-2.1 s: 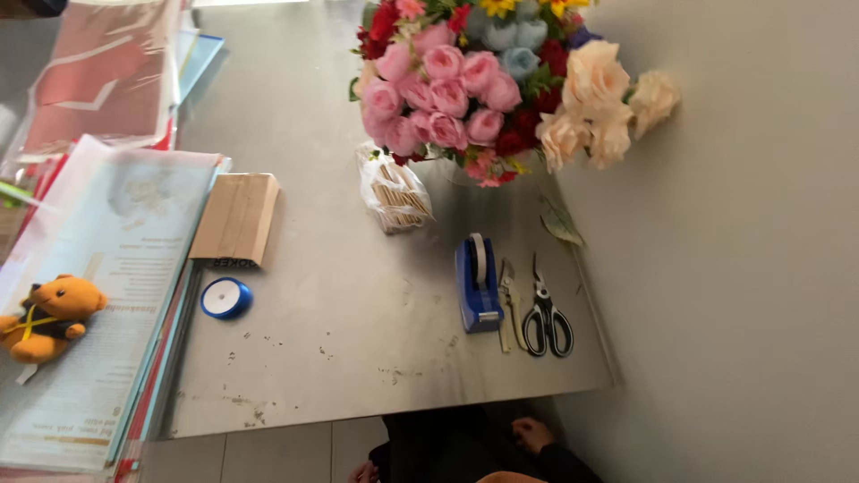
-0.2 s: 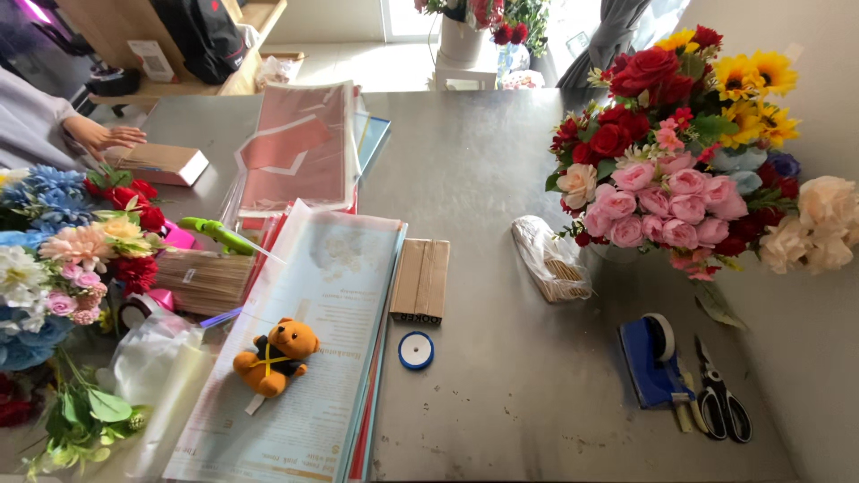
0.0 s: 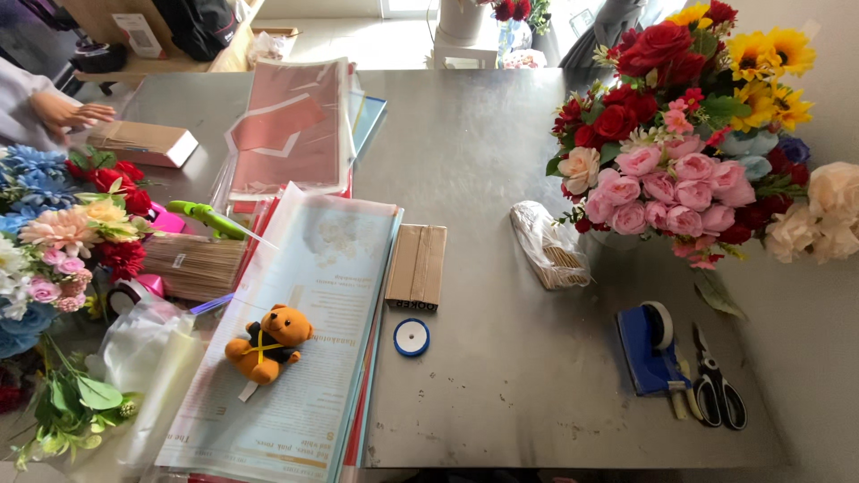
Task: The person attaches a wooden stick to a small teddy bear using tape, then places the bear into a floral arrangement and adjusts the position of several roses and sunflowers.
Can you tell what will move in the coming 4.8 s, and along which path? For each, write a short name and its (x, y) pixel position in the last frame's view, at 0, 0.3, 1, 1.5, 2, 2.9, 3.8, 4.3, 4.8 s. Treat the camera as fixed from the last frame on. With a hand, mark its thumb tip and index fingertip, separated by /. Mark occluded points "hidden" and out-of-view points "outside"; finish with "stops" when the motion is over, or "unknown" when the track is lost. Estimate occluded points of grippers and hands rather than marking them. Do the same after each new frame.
brown cardboard block: (416, 267) (416, 267) (416, 267) (416, 267) (416, 267) (442, 263) (476, 347) (506, 355) (491, 365)

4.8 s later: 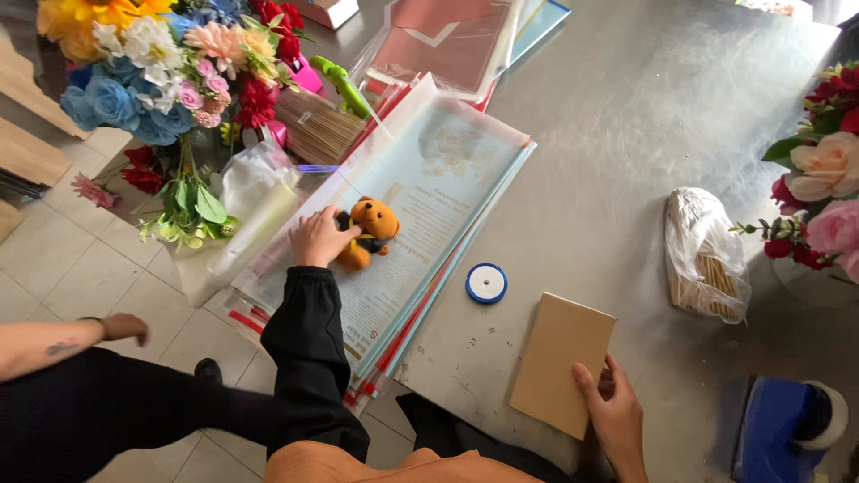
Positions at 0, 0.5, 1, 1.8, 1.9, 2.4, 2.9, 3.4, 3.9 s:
small orange teddy bear: (362, 232) (414, 229) (619, 372) (608, 385) (601, 384) (598, 383) (592, 372) (630, 353) (574, 314)
left hand: (362, 229)/(337, 212) (410, 241)/(388, 235) (611, 385)/(610, 335) (583, 352)/(597, 312) (587, 351)/(611, 323) (583, 327)/(606, 315) (570, 315)/(588, 305) (565, 338)/(555, 302) (605, 384)/(585, 347)
right hand: (582, 369)/(603, 354) (602, 370)/(635, 344) (644, 403)/(653, 363) (617, 408)/(624, 389) (610, 407)/(620, 381) (662, 363)/(658, 355) (649, 351)/(645, 328) (679, 350)/(676, 347) (589, 360)/(595, 355)

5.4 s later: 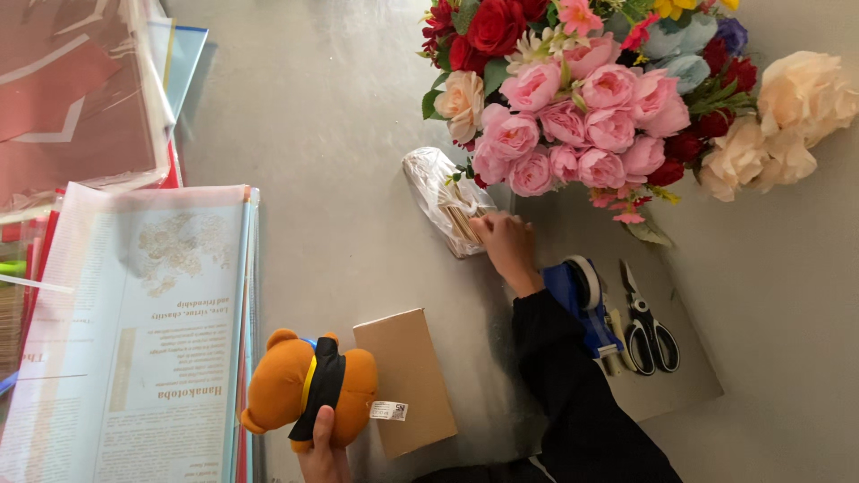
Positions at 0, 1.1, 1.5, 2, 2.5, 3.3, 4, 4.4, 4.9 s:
small orange teddy bear: (311, 389) (322, 383) (359, 357) (412, 398) (402, 387) (393, 390) (306, 406) (320, 403) (352, 390)
thin wooden skewer: hidden (492, 223) (562, 297) (495, 332) (503, 374) outside (537, 441) (537, 452) (508, 431)
left hand: (325, 410)/(311, 393) (335, 402)/(325, 383) (355, 387)/(353, 356) (393, 398)/(392, 354) (418, 414)/(347, 360) (383, 405)/(357, 362) (298, 420)/(247, 400) (314, 420)/(265, 398) (344, 410)/(301, 386)
right hand: (474, 222)/(483, 226) (513, 244)/(510, 220) (531, 351)/(528, 348) (453, 367)/(455, 364) (453, 383)/(451, 381) (455, 453)/(445, 471) (474, 466)/(474, 431) (482, 446)/(480, 443) (476, 436)/(473, 434)

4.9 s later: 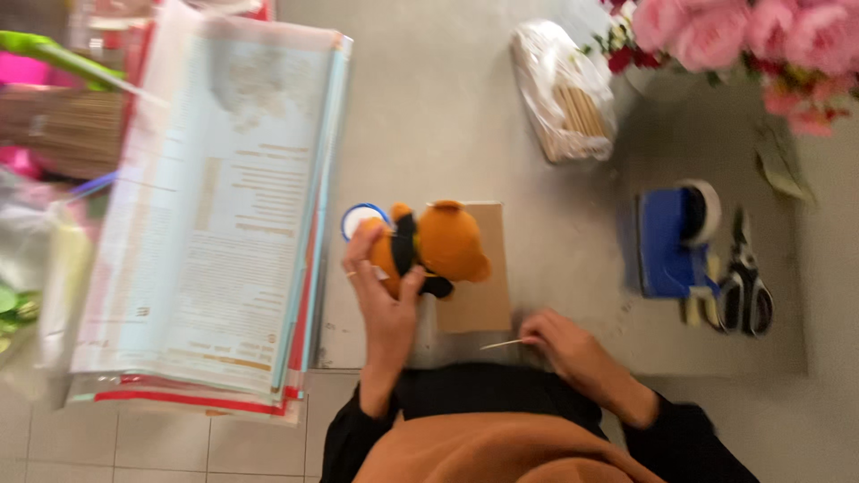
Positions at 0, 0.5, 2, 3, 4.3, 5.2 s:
small orange teddy bear: (427, 250) (447, 264) (453, 271) (465, 275) (442, 261) (440, 262)
thin wooden skewer: (564, 338) (584, 301) (612, 328) (594, 320) (538, 333) (527, 328)
left hand: (416, 267)/(379, 231) (462, 279)/(415, 234) (461, 290)/(444, 260) (473, 297)/(403, 219) (475, 288)/(449, 287) (480, 296)/(481, 277)
right hand: (529, 335)/(525, 333) (512, 283)/(494, 269) (491, 290)/(473, 280) (501, 296)/(493, 285) (486, 284)/(488, 274) (485, 284)/(486, 273)

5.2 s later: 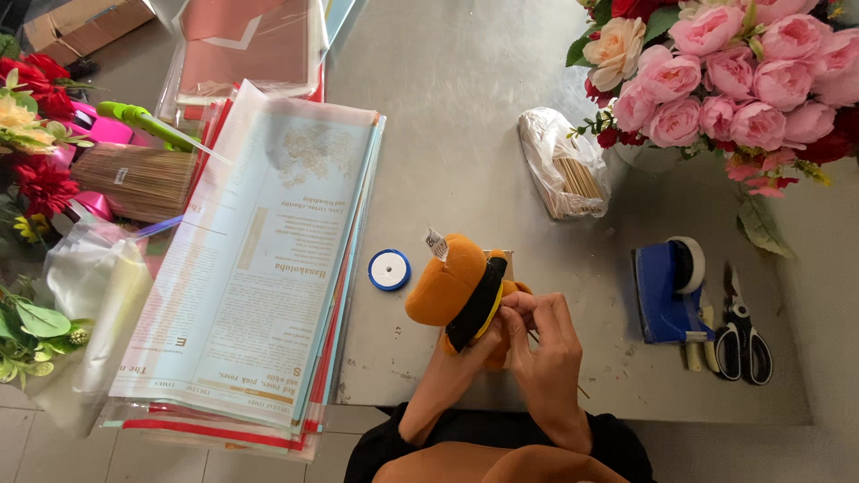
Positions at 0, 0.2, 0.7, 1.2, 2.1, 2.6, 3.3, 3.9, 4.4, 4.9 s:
small orange teddy bear: (464, 295) (463, 294) (461, 297) (500, 295) (508, 316) (516, 307) (546, 314) (552, 327) (541, 329) (542, 317)
thin wooden skewer: (544, 352) (539, 340) (537, 335) (562, 332) hidden hidden hidden hidden hidden hidden
left hand: (500, 326)/(501, 310) (505, 325)/(502, 304) (495, 330)/(486, 322) (475, 347)/(434, 268) (486, 345)/(474, 299) (515, 347)/(482, 285) (528, 356)/(513, 311) (508, 395)/(525, 375) (517, 355)/(497, 335) (521, 345)/(511, 324)
right hand: (506, 312)/(507, 303) (507, 309)/(507, 303) (508, 315)/(504, 309) (534, 320)/(535, 315) (549, 342)/(554, 339) (551, 334)/(556, 333) (573, 351)/(579, 349) (584, 362)/(587, 362) (575, 364)/(578, 366) (572, 348)/(575, 350)

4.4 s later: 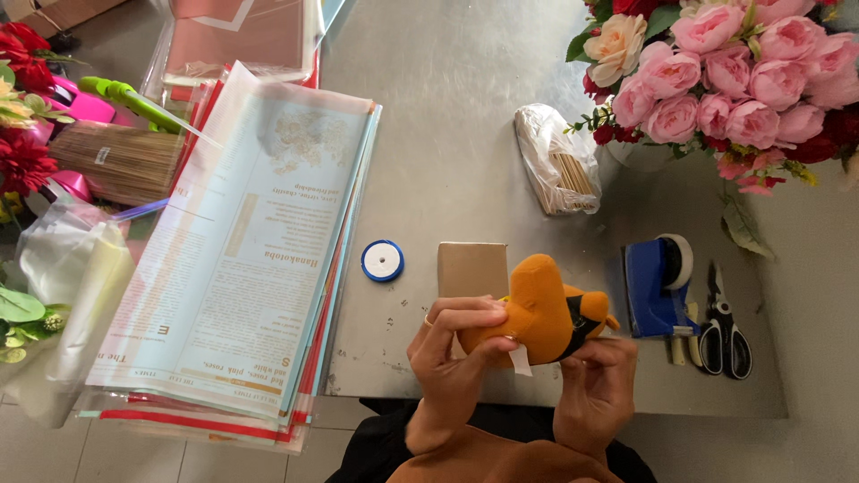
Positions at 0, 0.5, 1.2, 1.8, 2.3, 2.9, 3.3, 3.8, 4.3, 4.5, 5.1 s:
small orange teddy bear: (540, 315) (540, 304) (542, 297) (532, 296) (539, 295) (541, 296) (539, 298) (530, 303) (529, 309) (526, 303) (514, 312)
left hand: (518, 339)/(498, 319) (522, 329)/(512, 309) (521, 327)/(513, 303) (515, 321)/(502, 301) (526, 325)/(516, 307) (527, 323)/(520, 305) (527, 328)/(521, 312) (513, 320)/(502, 316) (511, 315)/(495, 317) (521, 322)/(494, 301) (510, 320)/(484, 277)
right hand: (571, 352)/(573, 354) (567, 336)/(570, 338) (570, 332)/(574, 331) (563, 328)/(566, 325) (568, 325)/(572, 325) (570, 327)/(572, 326) (563, 330)/(570, 339) (561, 332)/(561, 333) (551, 327)/(556, 323) (543, 323)/(544, 317) (576, 339)/(571, 329)

